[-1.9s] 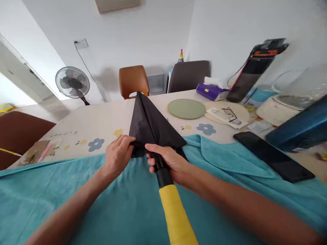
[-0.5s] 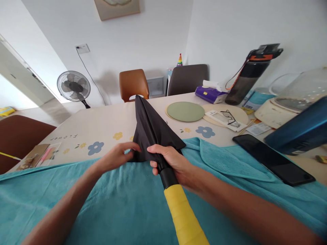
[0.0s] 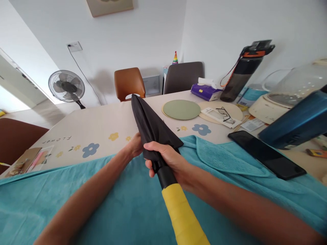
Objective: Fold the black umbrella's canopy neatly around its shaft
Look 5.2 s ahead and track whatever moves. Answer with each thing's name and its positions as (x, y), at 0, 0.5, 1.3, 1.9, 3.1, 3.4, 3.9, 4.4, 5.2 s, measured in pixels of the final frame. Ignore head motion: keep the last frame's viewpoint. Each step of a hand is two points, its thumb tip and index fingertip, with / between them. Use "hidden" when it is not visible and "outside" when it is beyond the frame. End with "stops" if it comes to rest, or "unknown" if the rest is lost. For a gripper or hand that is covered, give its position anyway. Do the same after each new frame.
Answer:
black umbrella with yellow handle: (154, 146) (154, 146) (149, 151) (148, 150) (150, 147) (147, 148) stops
right hand: (146, 145)/(146, 153) (144, 152)/(147, 158) (139, 164)/(143, 166) (138, 164)/(142, 166) (140, 160)/(145, 165) (140, 159)/(144, 164) (140, 163)/(141, 167) (137, 163)/(143, 165) (141, 157)/(142, 164)

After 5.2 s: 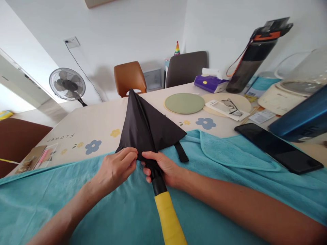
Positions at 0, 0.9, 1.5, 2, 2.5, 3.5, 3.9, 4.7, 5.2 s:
left hand: (132, 159)/(136, 160) (131, 162)/(135, 163) (143, 139)/(142, 134) (152, 153)/(153, 160) (158, 127)/(164, 124) (118, 124)/(124, 126) (106, 137)/(110, 138) (134, 149)/(144, 136) (145, 154)/(154, 148)
right hand: (143, 153)/(144, 160) (142, 158)/(147, 160) (145, 149)/(144, 154) (144, 153)/(144, 162) (140, 161)/(143, 163) (140, 161)/(142, 166) (139, 160)/(142, 164) (139, 165)/(146, 161) (137, 165)/(141, 166)

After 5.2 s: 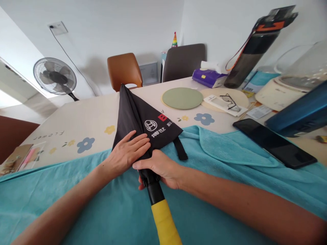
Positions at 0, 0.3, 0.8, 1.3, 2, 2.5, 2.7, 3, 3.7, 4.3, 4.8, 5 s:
black umbrella with yellow handle: (143, 146) (139, 148) (142, 146) (142, 147) (141, 146) (145, 141) (141, 146) (147, 144) (143, 146) (141, 147) (137, 146) (137, 146)
left hand: (142, 152)/(152, 145) (136, 151)/(143, 142) (130, 149)/(138, 134) (100, 147)/(107, 152) (127, 148)/(126, 150) (143, 139)/(149, 139) unknown
right hand: (134, 164)/(138, 164) (136, 158)/(130, 170) (138, 161)/(135, 164) (137, 156)/(138, 170) (138, 157)/(139, 169) (137, 149)/(132, 158) (135, 150)/(135, 161) (136, 153)/(138, 161) (135, 159)/(136, 167) (135, 159)/(136, 166) (135, 156)/(137, 166) (136, 156)/(139, 167)

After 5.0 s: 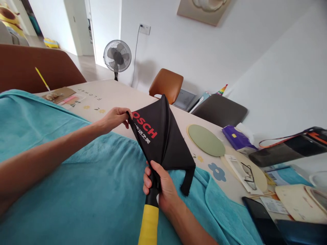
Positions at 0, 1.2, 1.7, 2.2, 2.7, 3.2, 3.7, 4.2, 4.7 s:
black umbrella with yellow handle: (158, 154) (157, 154) (164, 155) (164, 159) (157, 154) (157, 154) (159, 154) stops
left hand: (130, 119)/(132, 121) (135, 131)/(143, 134) (152, 149)/(154, 151) (162, 157)/(158, 164) (157, 140)/(162, 143) (189, 152)/(188, 155) (170, 122)/(180, 121) (131, 126)/(133, 127) (125, 121)/(129, 123)
right hand: (152, 161)/(148, 171) (152, 158)/(151, 174) (160, 154)/(150, 161) (156, 160)/(150, 167) (149, 161)/(145, 173) (149, 162)/(146, 174) (149, 161)/(146, 172) (149, 163)/(148, 168) (157, 157)/(151, 168)

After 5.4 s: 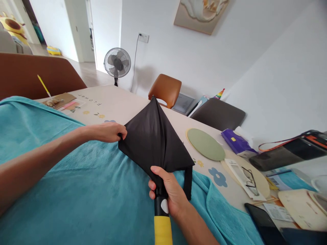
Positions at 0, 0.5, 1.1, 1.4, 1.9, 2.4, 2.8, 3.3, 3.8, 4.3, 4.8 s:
black umbrella with yellow handle: (159, 160) (171, 162) (162, 165) (161, 164) (158, 160) (156, 162) (158, 159) (160, 161) (162, 163) (158, 160) (156, 160)
left hand: (118, 138)/(123, 142) (147, 160)/(149, 160) (162, 154)/(156, 155) (156, 170)/(152, 169) (155, 136)/(157, 146) (163, 140)/(166, 149) (164, 138)/(164, 147) (187, 159)/(200, 163) (170, 127)/(180, 125) (128, 117)/(128, 118) (110, 127)/(111, 129)
right hand: (152, 166)/(156, 173) (165, 159)/(168, 176) (152, 167)/(145, 171) (149, 170)/(148, 175) (146, 167)/(147, 180) (146, 168)/(141, 171) (145, 166)/(145, 174) (145, 168)/(146, 172) (147, 166)/(147, 172) (151, 161)/(146, 177) (149, 166)/(145, 177)

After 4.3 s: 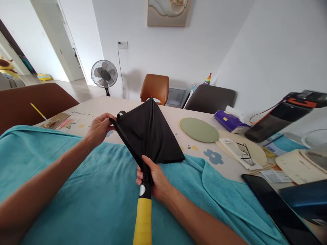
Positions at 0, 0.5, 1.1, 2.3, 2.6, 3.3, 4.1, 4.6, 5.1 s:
black umbrella with yellow handle: (149, 152) (147, 152) (148, 153) (157, 155) (161, 148) (156, 148) (158, 148) (157, 147) (156, 147)
left hand: (114, 121)/(115, 122) (103, 134)/(106, 136) (124, 146)/(126, 145) unknown
right hand: (143, 155)/(141, 169) (143, 159)/(140, 169) (143, 159)/(140, 169) (148, 157)/(146, 163) (151, 154)/(153, 161) (147, 156)/(148, 161) (148, 155)/(148, 159) (152, 149)/(150, 159) (152, 151)/(155, 159)

